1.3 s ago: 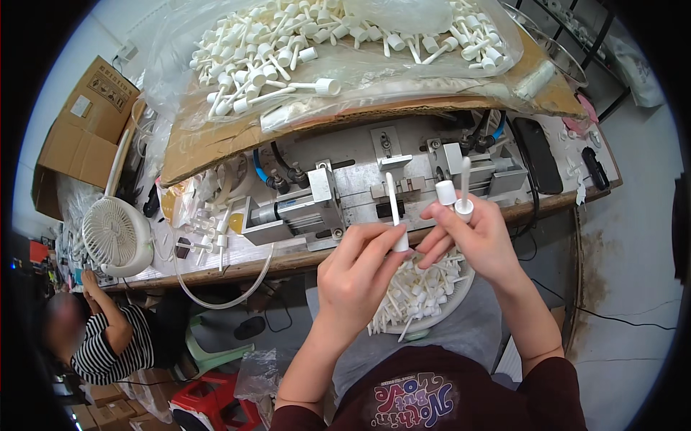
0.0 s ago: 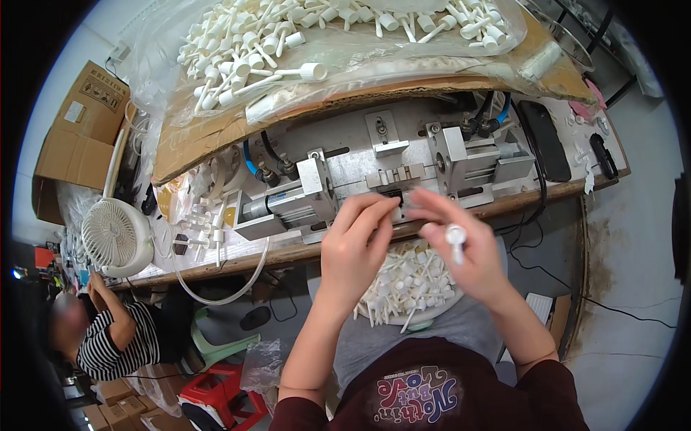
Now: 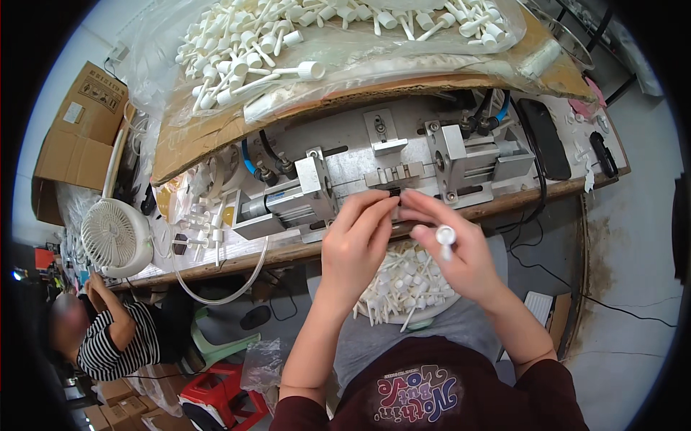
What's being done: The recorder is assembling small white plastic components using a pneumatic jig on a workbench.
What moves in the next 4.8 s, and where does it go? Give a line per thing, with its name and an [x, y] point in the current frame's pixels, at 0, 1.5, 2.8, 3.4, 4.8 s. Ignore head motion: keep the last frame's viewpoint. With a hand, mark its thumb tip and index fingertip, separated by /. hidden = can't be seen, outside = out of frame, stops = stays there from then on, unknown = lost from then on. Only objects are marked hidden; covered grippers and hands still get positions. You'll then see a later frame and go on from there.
white plastic capped stem: [446, 239] [481, 227] [379, 168] [381, 164] [383, 192]
white plastic capped stem: hidden hidden [426, 29] outside [433, 227]
left hand: [389, 221]/[391, 205] [395, 234]/[393, 208] [385, 230]/[391, 203] [388, 228]/[392, 203] [423, 248]/[412, 218]
right hand: [422, 227]/[418, 189] [446, 247]/[428, 261] [448, 37]/[433, 20] outside [441, 223]/[436, 198]

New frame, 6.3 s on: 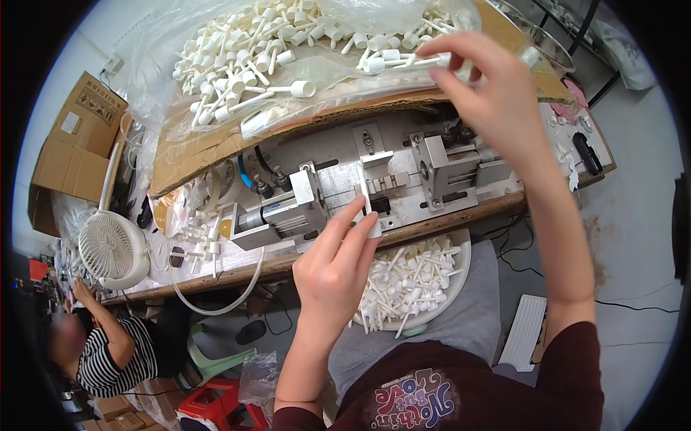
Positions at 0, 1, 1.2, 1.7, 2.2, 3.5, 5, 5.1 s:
bunch of white plastic capped stems: [416, 62] [466, 32] [427, 119] [457, 180] [441, 235] [469, 215] [460, 225] [460, 225]
white plastic capped stem: hidden hidden [393, 205] [374, 190] [377, 202] hidden hidden hidden
white plastic capped stem: hidden hidden hidden hidden [402, 251] [381, 206] hidden hidden
left hand: [378, 237]/[376, 218] [398, 227]/[364, 178] [390, 241]/[377, 198] [388, 235]/[386, 214] [402, 269]/[400, 226] [398, 248]/[391, 224] [388, 230]/[385, 210] [387, 233]/[385, 210]
right hand: [444, 70]/[429, 55] [451, 41]/[439, 28] [424, 136]/[412, 133] [449, 196]/[442, 179] [436, 246]/[427, 233] [463, 219]/[460, 206] [468, 214]/[457, 214] [469, 212]/[458, 214]

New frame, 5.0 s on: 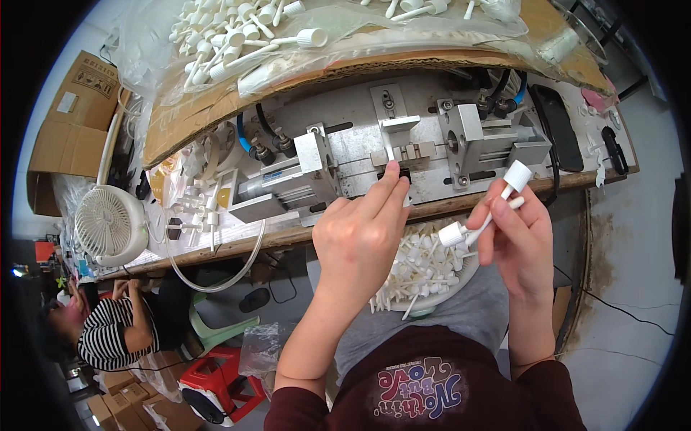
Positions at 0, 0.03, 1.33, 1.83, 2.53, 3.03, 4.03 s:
bunch of white plastic capped stems: [488, 210] [487, 210] [453, 201] [389, 150] hidden hidden hidden
round basin of white parts: [419, 267] [419, 267] [419, 267] [419, 267] [403, 258] [405, 260] [408, 251]
left hand: [403, 207]/[402, 184] [402, 210]/[402, 184] [403, 210]/[403, 186] [407, 294]/[404, 268] [325, 244]/[315, 235] [332, 252]/[323, 239] [341, 318]/[330, 306]
right hand: [497, 198]/[484, 196] [499, 197]/[485, 197] [448, 237]/[457, 208] [413, 209]/[414, 199] [380, 308]/[366, 300] [385, 267]/[377, 264] [415, 299]/[408, 295]

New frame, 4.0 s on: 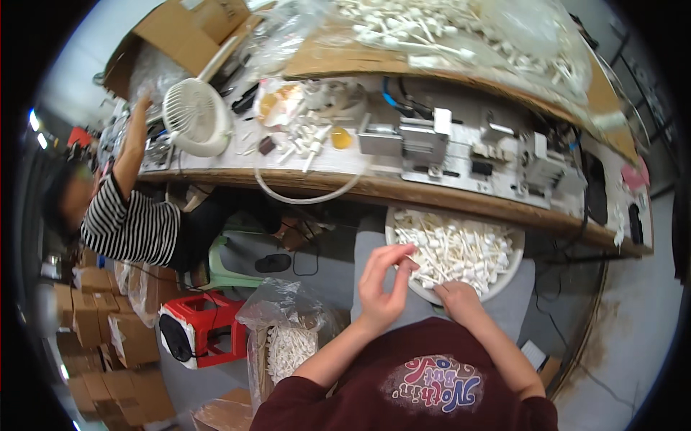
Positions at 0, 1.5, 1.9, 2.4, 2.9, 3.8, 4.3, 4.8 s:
round basin of white parts: [453, 252] [459, 249] [487, 226] stops
large clear plastic bag: [470, 38] [470, 38] [470, 38] [470, 3] [485, 49] stops
white plastic capped stem: [457, 52] [457, 52] [457, 52] [467, 60] [485, 81] [485, 154] [491, 162] hidden
white plastic capped stem: hidden hidden hidden hidden hidden [547, 64] [511, 185] [486, 154]
white plastic capped stem: hidden hidden hidden hidden hidden [578, 61] [528, 168] [524, 204]
left hand: [405, 265]/[407, 245] [439, 400]/[457, 397] [477, 232]/[497, 222] [474, 67]/[460, 49] [490, 111]/[495, 81] [478, 197]/[485, 178] [491, 212]/[507, 184] [479, 194]/[489, 175]
right hand: [443, 298]/[438, 293] [435, 300]/[430, 294] [533, 43]/[564, 10] unknown

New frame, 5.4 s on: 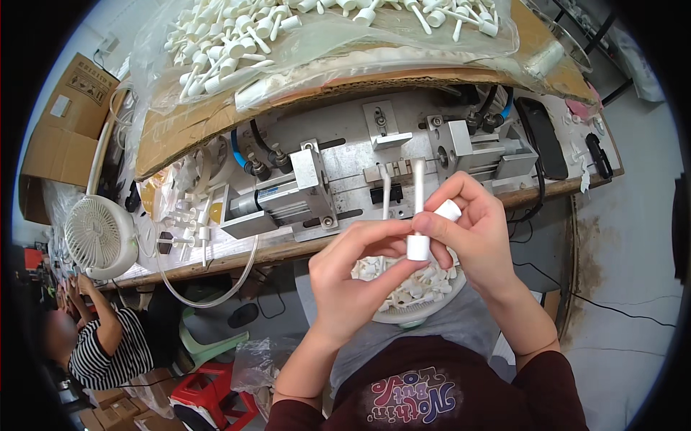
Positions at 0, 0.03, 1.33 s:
white plastic capped stem: [447, 212] [449, 211] [382, 164]
left hand: [415, 259]/[403, 221] [409, 256]/[399, 219] [259, 43]/[248, 37]
right hand: [422, 215]/[431, 205] [425, 211]/[431, 202] [408, 224]/[407, 215]

